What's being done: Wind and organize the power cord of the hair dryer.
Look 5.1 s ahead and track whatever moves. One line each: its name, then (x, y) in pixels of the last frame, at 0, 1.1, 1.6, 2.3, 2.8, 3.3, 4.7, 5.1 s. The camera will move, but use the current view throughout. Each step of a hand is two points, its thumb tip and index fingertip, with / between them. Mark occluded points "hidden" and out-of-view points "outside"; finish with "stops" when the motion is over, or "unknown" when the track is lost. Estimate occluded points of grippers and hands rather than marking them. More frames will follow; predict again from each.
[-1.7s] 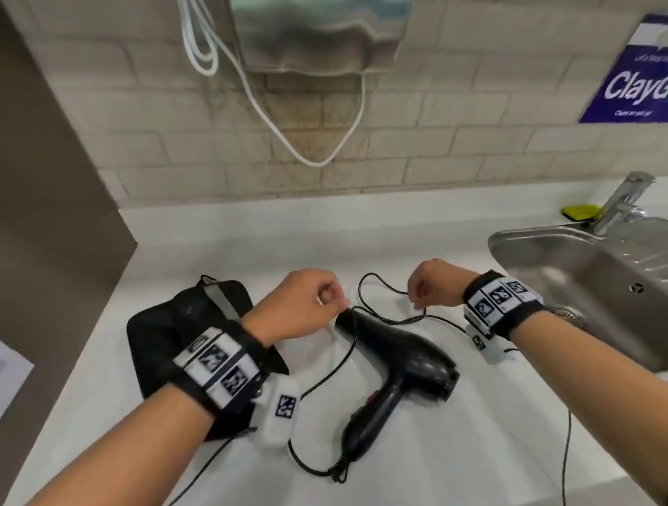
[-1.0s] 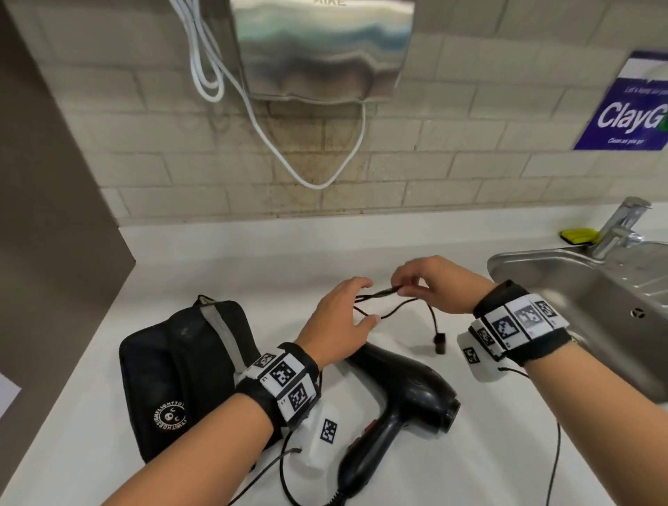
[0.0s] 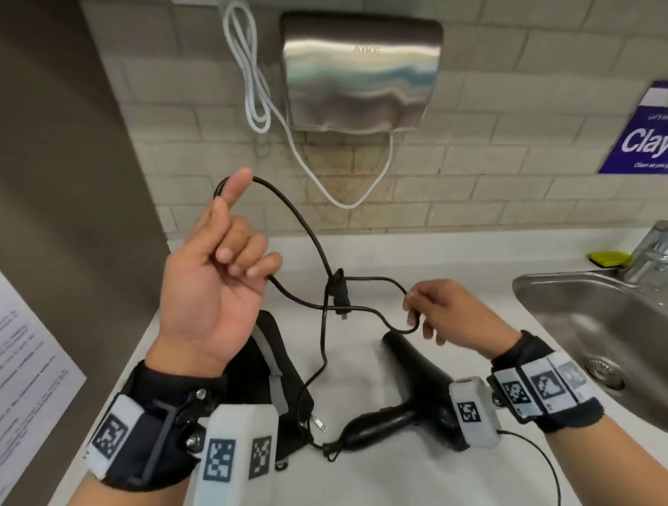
black hair dryer: (422, 394) (422, 394) (422, 394) (422, 394) (422, 394) (422, 394) (408, 391) (364, 393)
black hair dryer power cord: (329, 284) (358, 214) (393, 275) (376, 282) (389, 318) (369, 295) (409, 196) (387, 209)
left hand: (224, 202)/(251, 176) (324, 231)/(355, 223) (315, 309)/(306, 337) (362, 296)/(313, 312) (386, 300)/(337, 320) (337, 309)/(308, 337) (336, 281)/(343, 308) (342, 251)/(350, 280)
right hand: (412, 294)/(407, 314) (379, 265)/(369, 257) (561, 236)/(547, 241) (442, 260)/(445, 290) (380, 338)/(386, 312) (406, 294)/(404, 311) (465, 198)/(462, 206) (388, 252)/(405, 183)

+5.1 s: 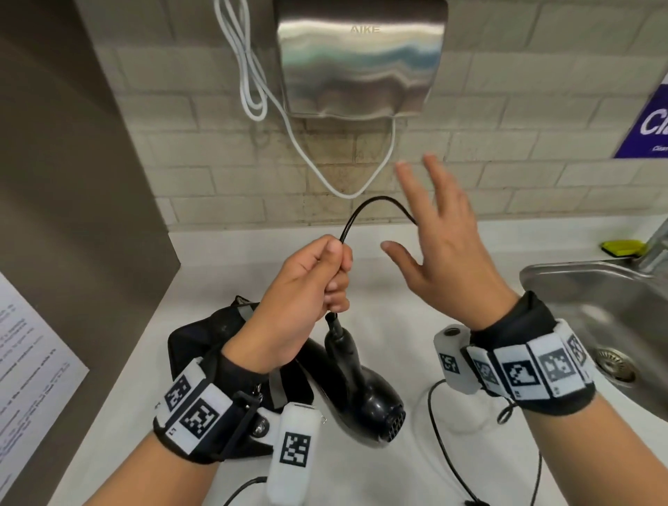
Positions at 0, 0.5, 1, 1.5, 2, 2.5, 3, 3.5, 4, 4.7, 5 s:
black hair dryer: (357, 390) (343, 396) (332, 395) (335, 391) (335, 393) (326, 394) (324, 393) (327, 391) (332, 396) (330, 392) (332, 390)
black hair dryer power cord: (384, 198) (351, 207) (350, 257) (354, 314) (340, 291) (340, 257) (329, 270) (325, 285) (344, 306) (350, 271) (350, 278)
left hand: (337, 243)/(345, 273) (331, 248)/(349, 273) (296, 240)/(309, 257) (298, 243)/(327, 240) (320, 240)/(364, 256) (324, 257)/(336, 288) (288, 251)/(326, 258) (293, 252)/(328, 253) (339, 263)/(371, 259) (334, 262)/(347, 291) (316, 258)/(356, 289)
right hand: (386, 244)/(403, 170) (367, 196)/(358, 198) (355, 308)/(355, 298) (390, 350)/(367, 338) (353, 290)/(335, 287) (339, 254)/(354, 251) (355, 330)/(344, 321) (385, 370)/(372, 350) (380, 302)/(353, 285) (362, 249)/(361, 252) (362, 295)/(359, 307)

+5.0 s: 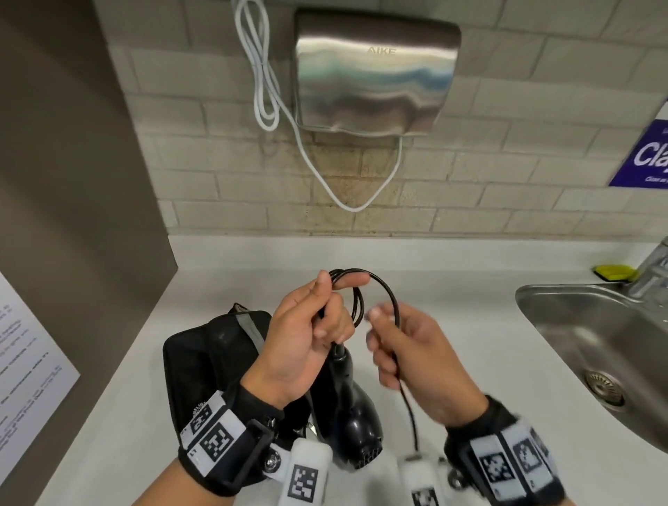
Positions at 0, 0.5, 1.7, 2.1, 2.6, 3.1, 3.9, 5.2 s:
black hair dryer power cord: (359, 294) (337, 287) (331, 284) (311, 284) (323, 303) (366, 309) (352, 308) (375, 337)
left hand: (327, 273)/(364, 306) (311, 267)/(344, 305) (304, 268)/(339, 277) (286, 267)/(313, 271) (310, 268)/(318, 247) (362, 305)/(395, 306) (343, 291)/(362, 323) (368, 311)/(363, 342)
right hand: (370, 311)/(366, 323) (475, 454)/(456, 425) (365, 302)/(372, 260) (337, 328)/(321, 305) (387, 368)/(366, 351) (393, 283)/(376, 277) (366, 317)/(352, 279) (388, 301)/(369, 345)

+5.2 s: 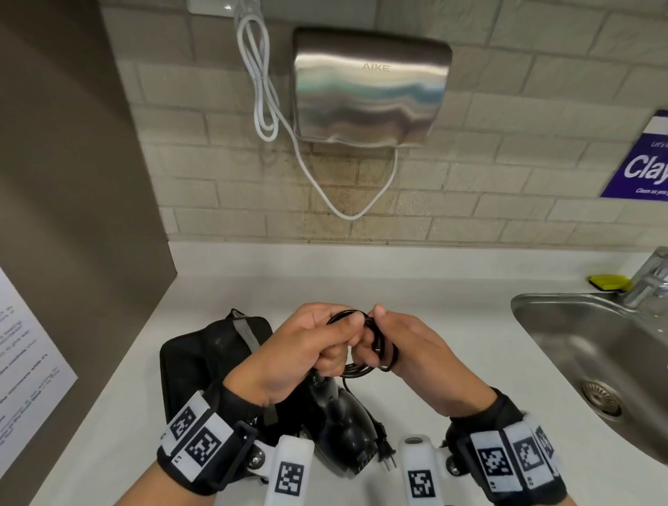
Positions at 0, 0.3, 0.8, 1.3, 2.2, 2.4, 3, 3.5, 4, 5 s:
black hair dryer power cord: (365, 340) (364, 334) (365, 320) (369, 319) (379, 332) (377, 333) (367, 328) (358, 318) (355, 316) (354, 322)
left hand: (359, 314)/(353, 344) (349, 301)/(357, 340) (355, 319)/(362, 317) (354, 312)/(375, 322) (367, 315)/(362, 342) (366, 316)/(362, 343) (354, 304)/(361, 329) (337, 292)/(354, 311) (333, 291)/(347, 311) (338, 304)/(349, 321)
right hand: (379, 305)/(361, 348) (383, 304)/(381, 339) (396, 292)/(384, 317) (403, 297)/(385, 319) (407, 277)/(398, 271) (386, 294)/(376, 286) (368, 337)/(368, 342) (358, 334)/(375, 311) (362, 335)/(346, 346) (400, 363)/(406, 371)

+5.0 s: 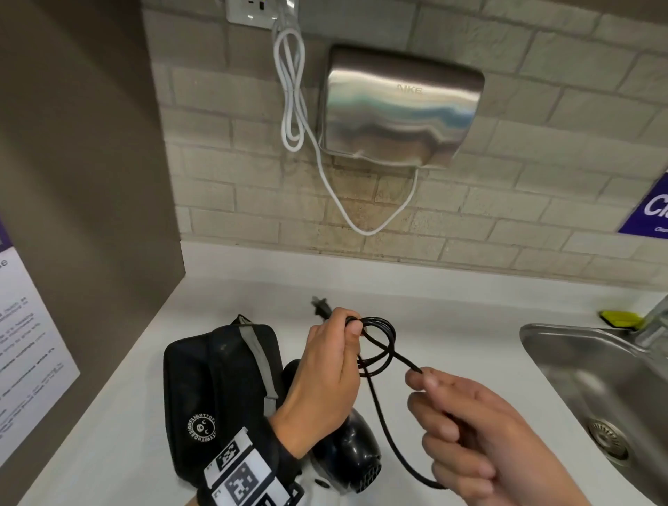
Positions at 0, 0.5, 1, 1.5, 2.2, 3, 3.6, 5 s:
black hair dryer: (342, 444) (341, 444) (344, 445) (346, 446) (345, 443) (346, 442) (344, 435) (349, 433)
left hand: (357, 324)/(365, 343) (349, 320)/(359, 338) (363, 323)/(369, 334) (365, 326)/(375, 334) (360, 318)/(365, 327) (376, 335)/(367, 337) (358, 323)/(362, 337) (373, 329)/(371, 298)
right hand: (427, 398)/(429, 404) (495, 409)/(460, 397) (462, 384)/(444, 329) (514, 283)/(497, 260) (408, 365)/(411, 342) (378, 298)/(376, 326) (367, 337)/(362, 321) (381, 338)/(376, 340)

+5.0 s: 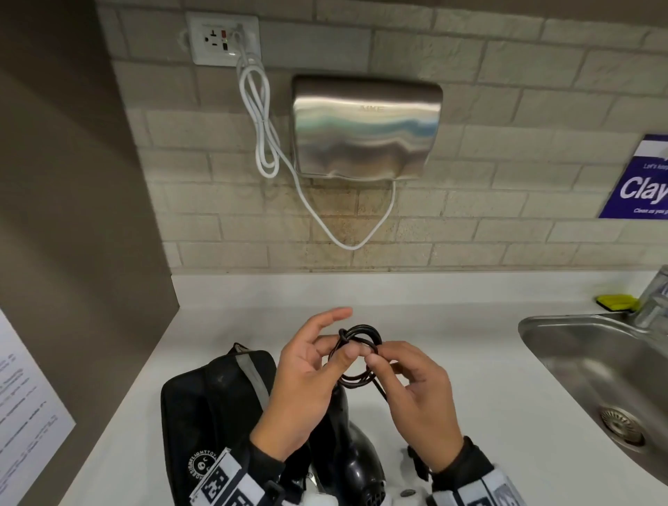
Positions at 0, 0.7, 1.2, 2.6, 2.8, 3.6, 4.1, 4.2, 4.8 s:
left hand: (359, 346)/(355, 315) (364, 388)/(354, 318) (359, 369)/(361, 318) (360, 368)/(363, 317) (356, 367)/(360, 317) (359, 365)/(367, 328) (355, 366)/(361, 326) (355, 368)/(360, 327) (354, 345)/(359, 337)
right hand: (369, 353)/(365, 355) (401, 336)/(383, 362) (406, 327)/(393, 359) (444, 282)/(429, 260) (430, 291)/(414, 264) (373, 362)/(373, 333) (360, 323)/(364, 334) (359, 322)/(361, 333) (357, 322)/(356, 330)

